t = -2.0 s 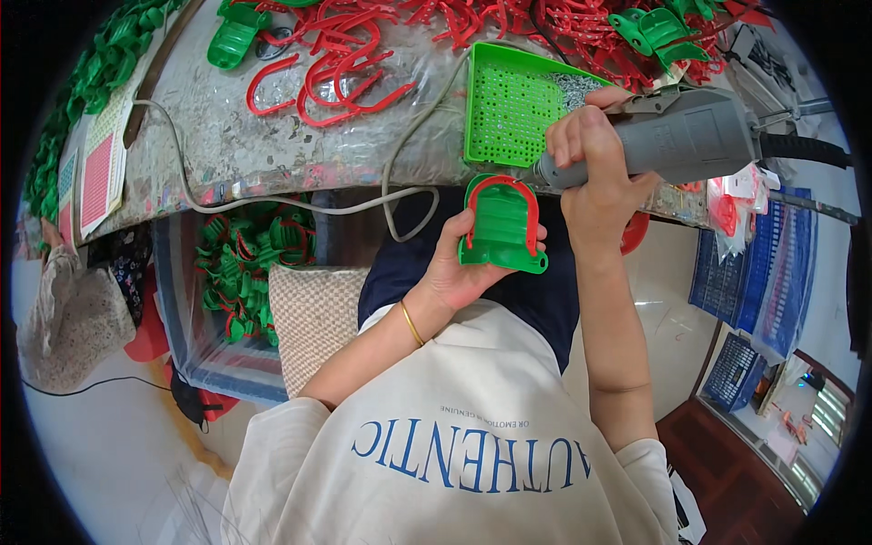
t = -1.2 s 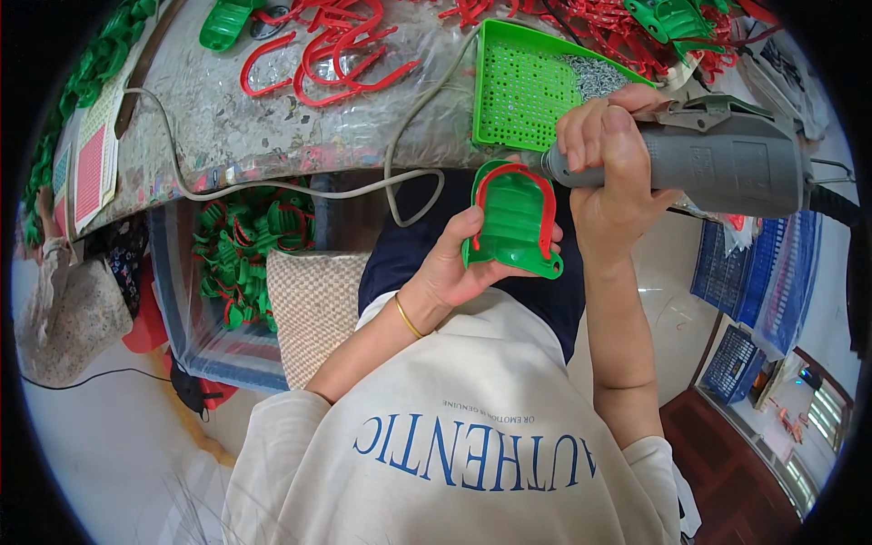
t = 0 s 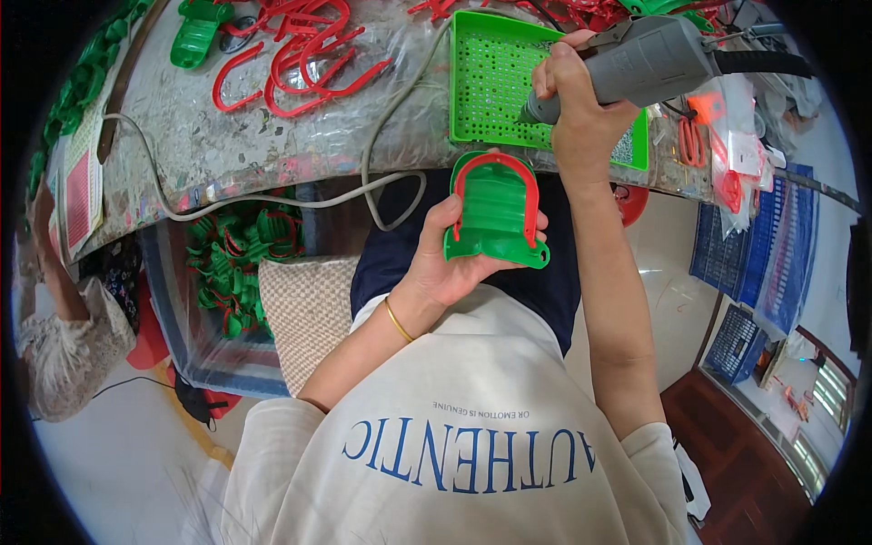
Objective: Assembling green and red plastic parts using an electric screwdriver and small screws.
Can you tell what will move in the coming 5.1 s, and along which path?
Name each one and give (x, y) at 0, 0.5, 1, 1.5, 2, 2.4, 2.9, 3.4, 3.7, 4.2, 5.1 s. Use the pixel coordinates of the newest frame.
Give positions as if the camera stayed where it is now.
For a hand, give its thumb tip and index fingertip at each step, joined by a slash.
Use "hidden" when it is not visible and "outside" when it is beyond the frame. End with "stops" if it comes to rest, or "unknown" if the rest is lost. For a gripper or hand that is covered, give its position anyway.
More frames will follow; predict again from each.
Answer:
gray electric screwdriver: (624, 71) (744, 151) (746, 238) (717, 260) (695, 100) (628, 80) (624, 85) (660, 199) (644, 209) (637, 238) (782, 95)
green plastic jaw with red teeth fitted: (493, 210) (498, 204) (500, 199) (501, 193) (504, 217) (503, 211) (501, 212) (508, 218) (500, 223) (503, 227) (247, 258)
left hand: (453, 193)/(511, 172) (455, 181)/(527, 181) unknown
right hand: (556, 49)/(564, 39) (688, 83)/(675, 53) (669, 155)/(657, 114) (638, 170)/(637, 143) (614, 64)/(619, 45) (554, 64)/(563, 50) (559, 64)/(564, 54) (581, 141)/(573, 102) (561, 151)/(553, 118) (556, 159)/(551, 140) (755, 51)/(749, 44)

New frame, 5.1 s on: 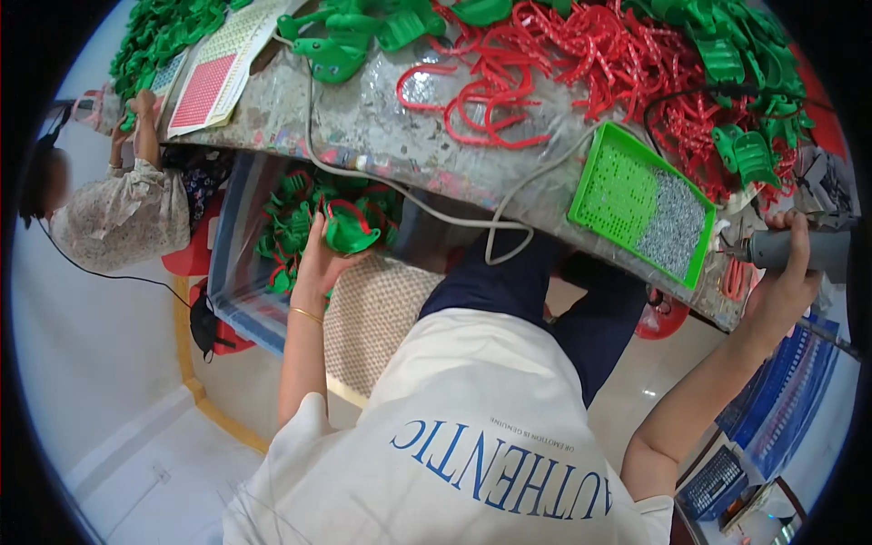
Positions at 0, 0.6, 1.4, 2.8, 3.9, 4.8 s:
gray electric screwdriver: (793, 251) (775, 164) stops
green ribbed plastic shell: (335, 54) (342, 51) (440, 129) (601, 248) stops
green ribbed plastic shell: hidden hidden (477, 98) (523, 98) stops
red U-shaped plastic teeth strip: hidden hidden (600, 116) (650, 203) (605, 257) (616, 242)
left hand: (318, 213)/(354, 208) (338, 56)/(321, 39) (421, 132)/(401, 114) (588, 214)/(624, 219) (584, 221)/(609, 227) (591, 261)/(598, 200)
right hand: (796, 215)/(796, 208) (804, 237)/(824, 240) (570, 122)/(571, 122) (615, 234)/(624, 220) (639, 258)/(646, 246) (628, 247)/(625, 239)

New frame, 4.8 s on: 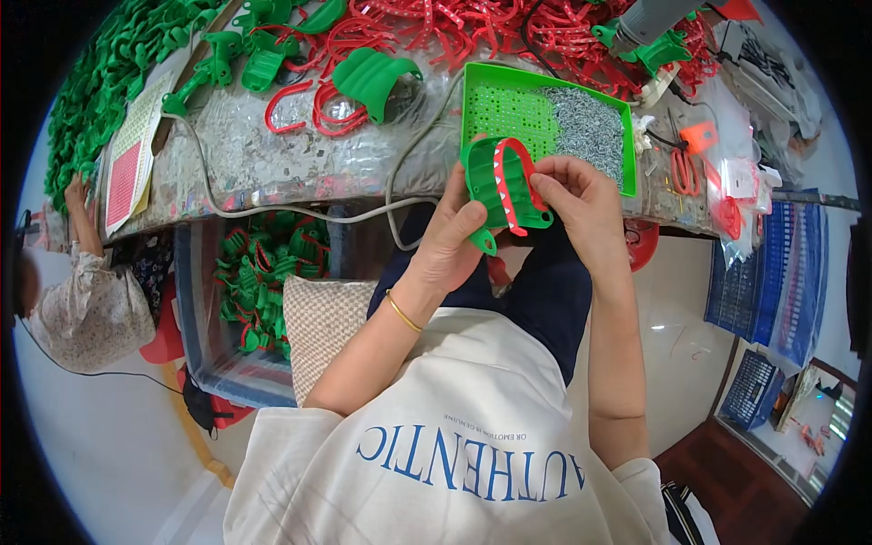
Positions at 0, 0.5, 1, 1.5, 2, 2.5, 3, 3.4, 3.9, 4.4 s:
gray electric screwdriver: (653, 16) (653, 16) (653, 16) (653, 16) (653, 16) outside (671, 36) (620, 89) (607, 94) (613, 92)
green ribbed plastic shell: (499, 191) (500, 193) (499, 194) (498, 197) (472, 213) (505, 230) stops
red U-shaped plastic teeth strip: (516, 177) (510, 181) (508, 175) (504, 177) (473, 185) (507, 202) stops
left hand: (480, 202)/(482, 143) (502, 211)/(483, 143) (513, 215)/(484, 143) (497, 207)/(483, 146) (427, 201)/(487, 164) (464, 214)/(515, 188) (472, 212)/(531, 204) (473, 216)/(534, 215) stops
right hand: (536, 178)/(532, 172) (532, 181)/(531, 175) (529, 183)/(530, 177) (530, 186)/(533, 179) (652, 36)/(672, 29) outside (613, 27)/(609, 10) (566, 80)/(571, 70) (552, 87)/(558, 76) (563, 82)/(570, 72)

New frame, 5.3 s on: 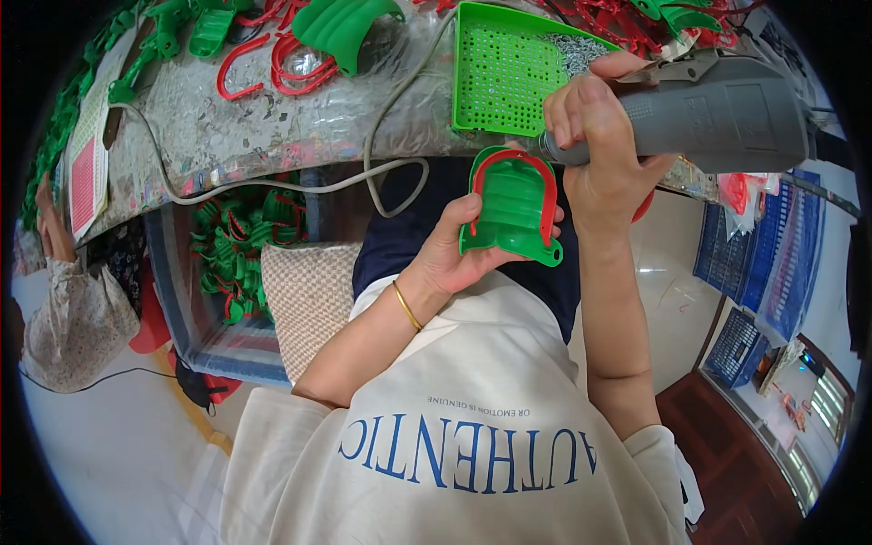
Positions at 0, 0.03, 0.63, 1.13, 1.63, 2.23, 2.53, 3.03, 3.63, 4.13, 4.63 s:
gray electric screwdriver: (674, 123) (676, 124) (703, 72) (635, 49) (642, 55) (694, 192) (688, 196) (682, 207) (698, 204) (639, 50) (626, 48)
green ribbed plastic shell: (511, 207) (511, 207) (504, 205) (501, 198) (498, 199) (499, 199) (502, 200) (500, 201) (489, 196) stops
red U-shaped plastic teeth strip: (515, 178) (515, 179) (508, 176) (505, 171) (500, 172) (502, 171) (504, 172) (502, 172) (490, 168) stops
left hand: (474, 189)/(536, 178) (474, 189)/(536, 179) (469, 184)/(530, 178) (465, 180)/(526, 178) (462, 178)/(526, 177) (466, 180)/(526, 177) (468, 180)/(523, 173) (468, 186)/(519, 165) (450, 182)/(506, 168) (450, 183)/(514, 174) (446, 183)/(506, 171)
right hand: (582, 83)/(588, 58) (583, 85)/(588, 59) (624, 38)/(620, 14) (566, 29)/(570, 17) (577, 29)/(586, 22) (626, 166)/(624, 120) (617, 173)/(616, 128) (611, 178)/(614, 135) (625, 175)/(622, 127) (567, 29)/(573, 14) (553, 31)/(560, 17)

